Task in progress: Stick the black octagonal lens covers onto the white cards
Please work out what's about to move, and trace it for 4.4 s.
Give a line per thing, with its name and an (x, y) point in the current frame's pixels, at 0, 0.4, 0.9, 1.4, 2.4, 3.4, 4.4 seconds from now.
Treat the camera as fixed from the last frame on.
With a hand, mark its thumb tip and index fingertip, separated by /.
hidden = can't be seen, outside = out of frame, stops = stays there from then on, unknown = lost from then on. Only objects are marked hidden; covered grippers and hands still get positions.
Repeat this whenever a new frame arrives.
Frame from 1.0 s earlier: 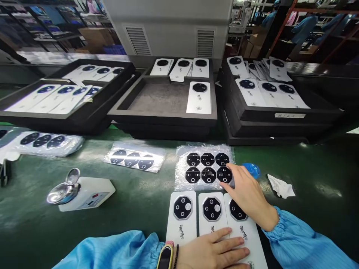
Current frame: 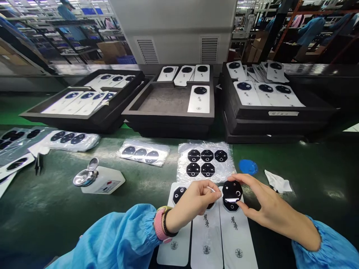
left hand: (225, 193)/(217, 197) (229, 197)/(220, 200) (230, 208)/(227, 216) (233, 233)/(236, 219) (232, 234)/(236, 219) (234, 235)/(234, 223) (231, 233)/(234, 220)
right hand: (241, 197)/(227, 178) (241, 194)/(231, 182) (238, 184)/(235, 185) (234, 188)/(230, 194) (232, 187)/(228, 193) (233, 188)/(228, 194) (235, 188)/(230, 200)

